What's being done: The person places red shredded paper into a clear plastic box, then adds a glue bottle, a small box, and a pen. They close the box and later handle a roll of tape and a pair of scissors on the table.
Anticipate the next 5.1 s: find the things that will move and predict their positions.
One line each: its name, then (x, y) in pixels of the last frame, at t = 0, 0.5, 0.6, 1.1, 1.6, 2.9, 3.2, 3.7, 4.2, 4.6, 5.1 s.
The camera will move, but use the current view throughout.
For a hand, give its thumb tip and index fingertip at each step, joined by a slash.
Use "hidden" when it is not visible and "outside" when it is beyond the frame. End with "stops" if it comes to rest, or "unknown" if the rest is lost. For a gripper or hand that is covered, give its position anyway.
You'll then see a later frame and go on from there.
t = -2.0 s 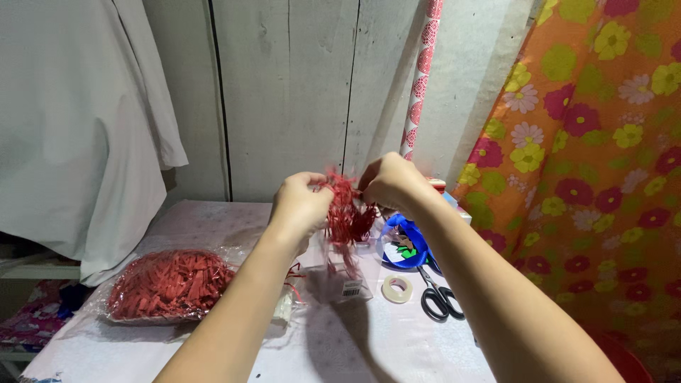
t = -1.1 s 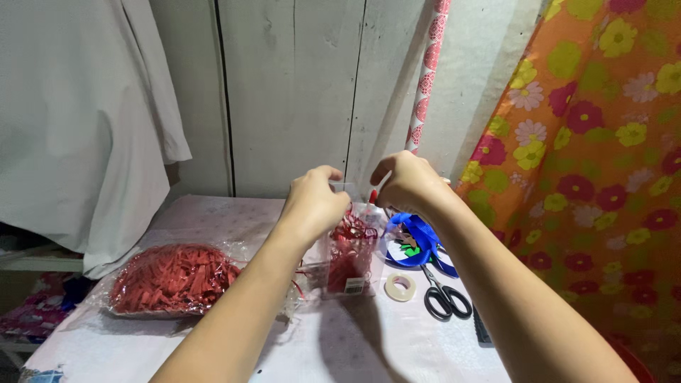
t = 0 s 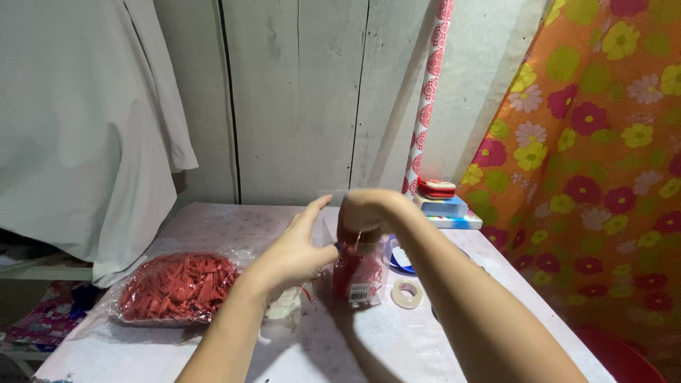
bunch of red shredded paper: (355, 271) (352, 275) (352, 275) (352, 275) (352, 275) (352, 275) (352, 279) (353, 280) (339, 275) stops
clear plastic box: (358, 270) (354, 272) (352, 274) (354, 276) (356, 275) (354, 277) (355, 277) (355, 278) (355, 274) (338, 277) (339, 275)
white glue bottle with red cap: (374, 219) (374, 219) (374, 219) (384, 199) (355, 203) (337, 245) (332, 240) (333, 240) (332, 240) (323, 243) (321, 241)
left hand: (335, 253)/(328, 193) (343, 252)/(319, 192) (340, 254)/(321, 193) (343, 256)/(312, 195) (341, 258)/(305, 196) (339, 261)/(305, 198) (341, 259)/(306, 198) (341, 257)/(307, 196) (336, 253)/(303, 193) (325, 252)/(291, 190) (323, 252)/(292, 193)
right hand: (349, 233)/(347, 238) (384, 154)/(379, 153) (387, 176)/(384, 166) (390, 186)/(390, 178) (368, 174)/(361, 165) (344, 229)/(339, 218) (358, 259)/(343, 260) (359, 262)/(356, 260) (372, 184)/(373, 185) (378, 241)/(369, 221) (373, 231)/(358, 216)

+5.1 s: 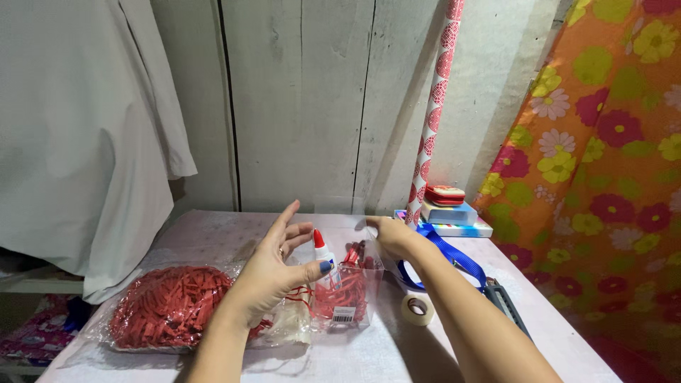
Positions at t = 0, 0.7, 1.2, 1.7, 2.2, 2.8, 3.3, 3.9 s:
small red and white staple box: (354, 253) (363, 242) (369, 199) (335, 228) (336, 236) (359, 244) (357, 270) (360, 274)
left hand: (328, 268)/(296, 204) (329, 271)/(295, 208) (331, 267)/(300, 205) (328, 249)/(313, 215) (327, 252)/(318, 224) (323, 253)/(313, 217) stops
right hand: (379, 241)/(363, 226) (373, 233)/(370, 222) (380, 190)/(376, 185) (346, 217)/(341, 205) (345, 234)/(332, 219) (366, 233)/(362, 222) (365, 250)/(367, 238) (407, 213)/(400, 203)

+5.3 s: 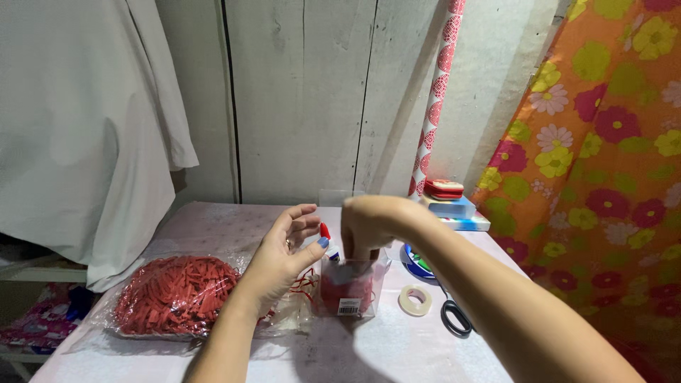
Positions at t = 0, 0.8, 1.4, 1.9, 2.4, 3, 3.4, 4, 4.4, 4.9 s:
small pale blue stationery item: (351, 270) (346, 298) stops
small lilac sharpener: hidden hidden (393, 227) (354, 261) (352, 277) stops
short dark pen-like item: hidden hidden hidden hidden hidden hidden (391, 208) (337, 270) (336, 274) (338, 283)
right hand: (356, 268)/(347, 260) (370, 216)/(374, 215) (403, 235)/(396, 223) (358, 257)/(351, 251) (357, 267)/(350, 258) (393, 230)/(390, 229) (388, 202)/(383, 198) (339, 264)/(327, 250) (326, 264)/(338, 256) (322, 259)/(333, 255)

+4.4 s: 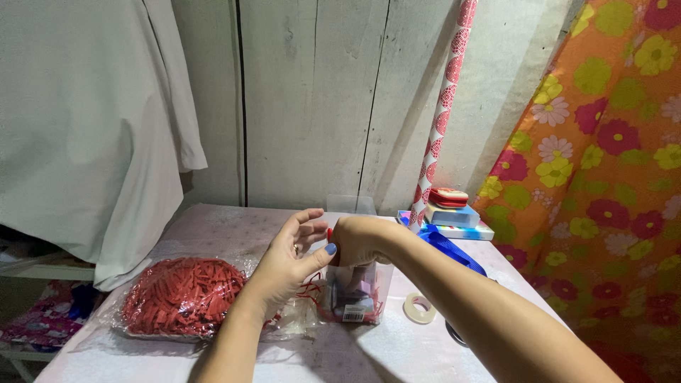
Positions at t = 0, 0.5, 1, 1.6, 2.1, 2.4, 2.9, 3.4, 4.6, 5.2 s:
short dark pen-like item: (345, 279) (347, 287) (361, 289) stops
small silver-gray metal item: (386, 242) (386, 242) (386, 242) (385, 240) (385, 239) (416, 194) (375, 263) (370, 277) (369, 281) (369, 284)
right hand: (334, 268)/(346, 261) (331, 263)/(341, 260) (364, 229)/(353, 221) (395, 238)/(384, 228) (396, 248)/(385, 234) (412, 188)/(419, 177) (377, 256)/(368, 245) (375, 262)/(367, 253) (376, 269)/(366, 270) (358, 261)/(358, 255)

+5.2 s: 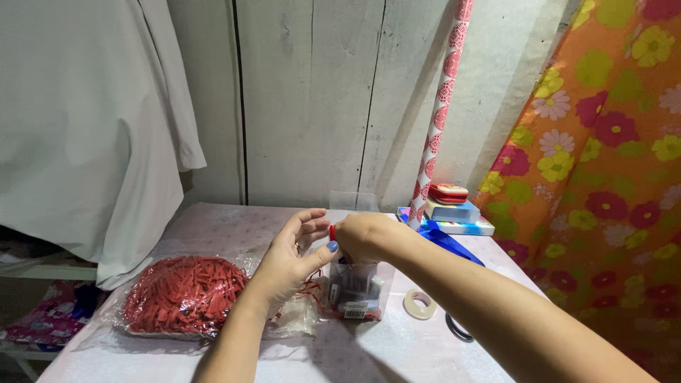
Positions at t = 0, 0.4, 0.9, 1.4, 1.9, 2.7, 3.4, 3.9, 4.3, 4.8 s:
clear plastic box: (356, 287) (356, 287) (356, 287) (346, 270) stops
left hand: (336, 248)/(325, 213) (336, 248)/(325, 211) (312, 219)/(295, 201) (320, 232)/(298, 210) (319, 241)/(306, 222) (333, 252)/(327, 220) (334, 258)/(329, 234) (327, 218)/(324, 207) (329, 226)/(306, 205) (329, 218)/(316, 219)
right hand: (356, 258)/(356, 253) (359, 265)/(350, 258) (440, 233)/(433, 238) (393, 242)/(380, 241) (406, 227)/(393, 219) (366, 248)/(370, 222) (361, 259)/(363, 235) (364, 234)/(368, 221) (378, 232)/(373, 219) (365, 220)/(378, 205)

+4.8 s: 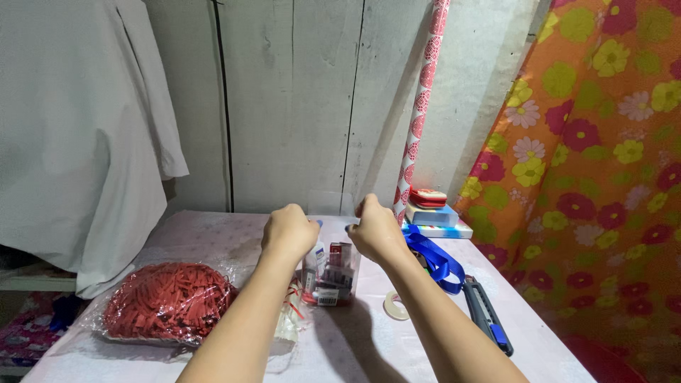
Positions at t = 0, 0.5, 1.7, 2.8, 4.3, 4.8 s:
left hand: (316, 226)/(303, 227) (318, 216)/(303, 228) (313, 221)/(295, 203) (313, 245)/(322, 234) (312, 258)/(322, 237) (310, 250)/(320, 235)
right hand: (352, 227)/(364, 212) (343, 220)/(353, 224) (358, 214)/(360, 201) (352, 242)/(346, 235) (351, 240)/(353, 233) (355, 246)/(354, 232)

